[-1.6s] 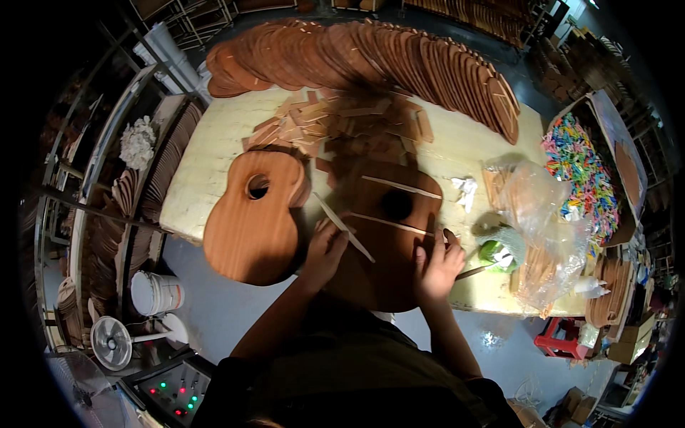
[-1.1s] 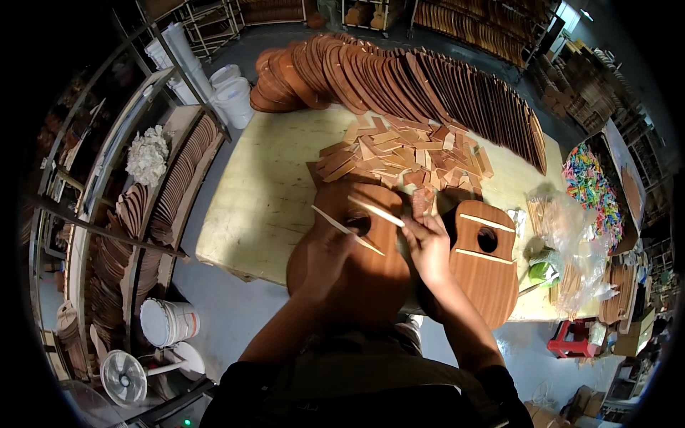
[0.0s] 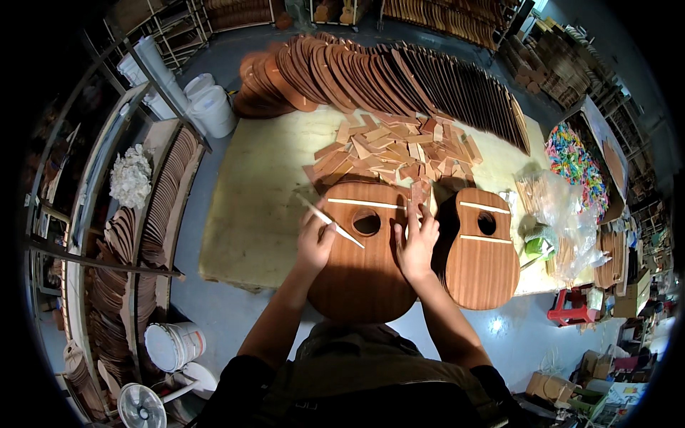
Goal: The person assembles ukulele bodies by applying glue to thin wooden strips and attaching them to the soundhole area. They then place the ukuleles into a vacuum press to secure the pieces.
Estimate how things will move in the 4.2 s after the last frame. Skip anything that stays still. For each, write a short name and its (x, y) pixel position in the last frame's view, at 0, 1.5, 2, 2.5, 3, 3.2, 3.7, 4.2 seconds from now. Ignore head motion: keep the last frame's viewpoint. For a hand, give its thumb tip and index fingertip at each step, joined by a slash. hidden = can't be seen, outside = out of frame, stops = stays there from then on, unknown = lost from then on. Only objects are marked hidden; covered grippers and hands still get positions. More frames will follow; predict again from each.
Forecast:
long pale wooden brace: (332, 223) (364, 243) stops
trapezoid wooden bridge plate: hidden hidden hidden hidden hidden hidden (469, 257) (498, 275)
trapezoid wooden bridge plate: hidden hidden hidden hidden hidden hidden (467, 261) (497, 279)
left hand: (334, 226)/(333, 217) (339, 267)/(332, 246) (365, 276)/(365, 263) (360, 271)/(363, 263) (360, 272)/(363, 266) (365, 271)/(367, 263) (466, 259)/(474, 249) (492, 275)/(489, 268)
right hand: (401, 227)/(409, 208) (394, 265)/(409, 242) (422, 212)/(439, 200) (416, 206)/(428, 195) (413, 208)/(412, 208) (433, 208)/(436, 205) (471, 266)/(476, 244) (503, 275)/(507, 262)

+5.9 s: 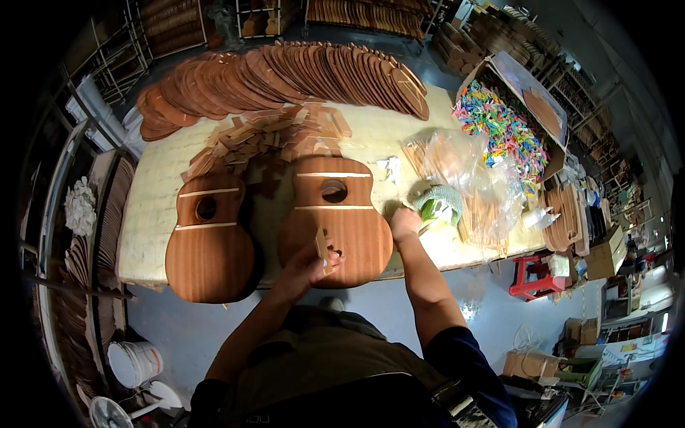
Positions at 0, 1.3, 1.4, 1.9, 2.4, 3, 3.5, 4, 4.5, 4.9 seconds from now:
trapezoid wooden bridge plate: (322, 249) (324, 247) (321, 248) (321, 244) (348, 246) (338, 242) (339, 246) (340, 243) stops
trapezoid wooden bridge plate: (322, 253) (326, 252) (322, 253) (320, 249) (346, 253) (334, 253) (321, 264) (326, 265) (321, 255) (303, 257)
white glue toothbrush: (427, 223) (417, 233) (423, 230) (450, 221) (378, 237) (388, 232) (379, 224) (367, 228) (369, 224) (324, 220)
left hand: (323, 259)/(328, 240) (313, 252)/(329, 239) (309, 250)/(325, 241) (308, 245)/(322, 235) (333, 238)/(356, 237) (334, 261)/(333, 243) (307, 275)/(310, 255) (311, 266)/(316, 254) (314, 261)/(311, 239) (279, 246)/(308, 247)
right hand: (397, 219)/(398, 217) (413, 225)/(427, 228) (417, 227)/(419, 230) (454, 228)/(456, 224) (392, 251)/(389, 241) (369, 246)/(372, 247) (364, 247)/(367, 252) (364, 246)/(371, 243) (363, 242)/(374, 239) (340, 239)/(345, 231)

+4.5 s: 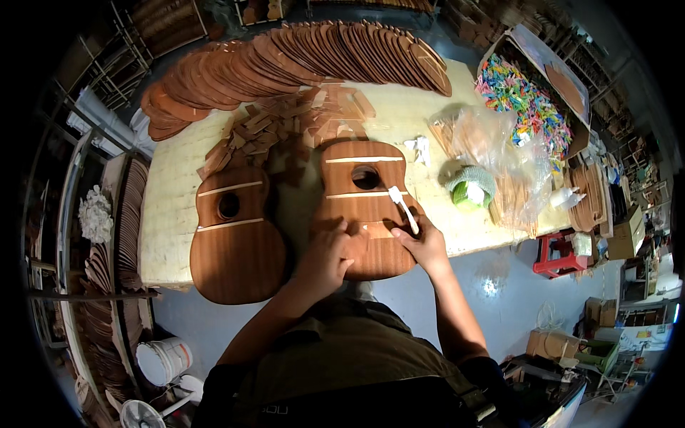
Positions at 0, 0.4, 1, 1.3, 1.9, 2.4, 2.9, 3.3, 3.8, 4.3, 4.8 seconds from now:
trapezoid wooden bridge plate: (355, 245) (338, 250) (267, 239) (242, 260) (237, 255) (231, 263) (237, 258) stops
white glue toothbrush: (405, 211) (359, 215) (270, 268) (255, 241) (248, 231) (239, 228) (468, 177) (454, 215) stops
bunch of thin wooden strips: hidden hidden hidden hidden hidden hidden hidden hidden hidden (458, 118) (509, 100)
left hand: (350, 253)/(346, 231) (314, 243)/(344, 241) (257, 246)/(256, 224) (216, 275)/(209, 259) (230, 280)/(218, 264) (241, 278)/(223, 251) (288, 276)/(291, 258) (386, 268)/(389, 257) (371, 254)/(374, 239) (377, 247)/(381, 231) (362, 254)/(365, 238)
right hand: (399, 230)/(409, 226) (379, 232)/(383, 222) (285, 268)/(288, 260) (267, 264)/(272, 267) (265, 254)/(272, 249) (248, 252)/(250, 247) (454, 188)/(452, 186) (462, 209)/(462, 211) (450, 131)/(447, 130) (450, 126)/(449, 128) (501, 109)/(502, 109)

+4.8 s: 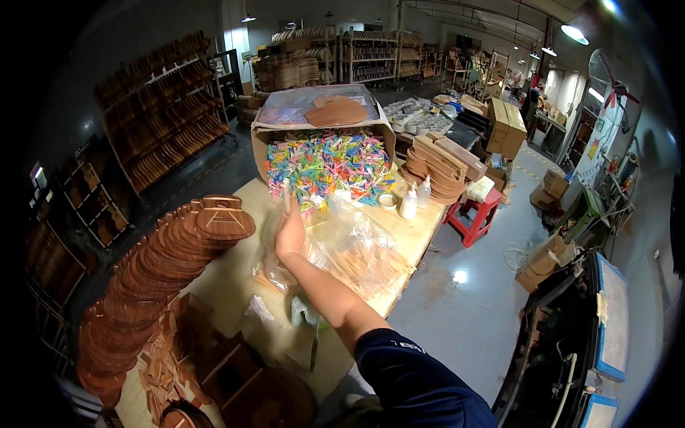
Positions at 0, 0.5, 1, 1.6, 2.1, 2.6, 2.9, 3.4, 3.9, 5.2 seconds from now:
bunch of thin wooden strips: (287, 197) (273, 354) (274, 419) (280, 415) (279, 413) (279, 416) (288, 411) (288, 412) (289, 414) (291, 417)
left hand: (280, 421)/(272, 409) (274, 420)/(272, 410) outside/(287, 425) (276, 426)/(273, 420) (277, 427)/(272, 420) outside/(277, 424) (285, 426)/(279, 422) stops
right hand: (286, 213)/(288, 210) (262, 365)/(259, 353) (288, 418)/(272, 407) (295, 415)/(290, 408) (297, 418)/(293, 414) (300, 417)/(289, 411) (316, 404)/(309, 398) (316, 404)/(307, 398) (314, 402)/(308, 402) (332, 254)/(333, 258)

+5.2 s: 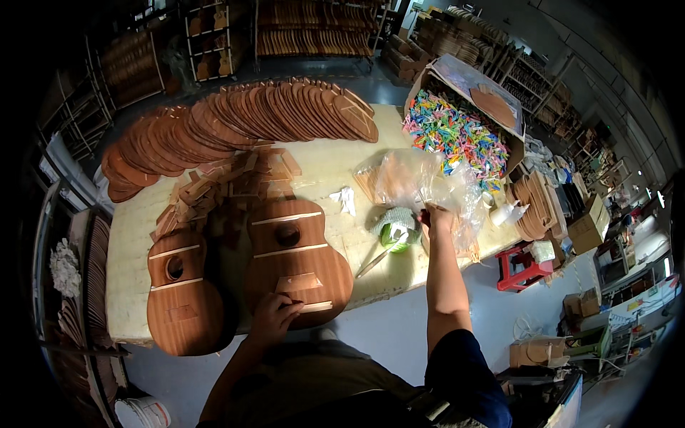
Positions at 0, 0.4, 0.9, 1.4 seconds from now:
white glue toothbrush: (378, 258) (379, 260) (412, 242) (358, 261)
bunch of thin wooden strips: (310, 307) (311, 308) (289, 288) (301, 282)
left hand: (298, 313)/(301, 305) (299, 313)/(299, 307) (285, 295)/(285, 287) (292, 285)/(300, 284)
right hand: (427, 201)/(424, 204) (389, 255)/(397, 257) (416, 246)/(419, 246) (382, 274)/(372, 276)

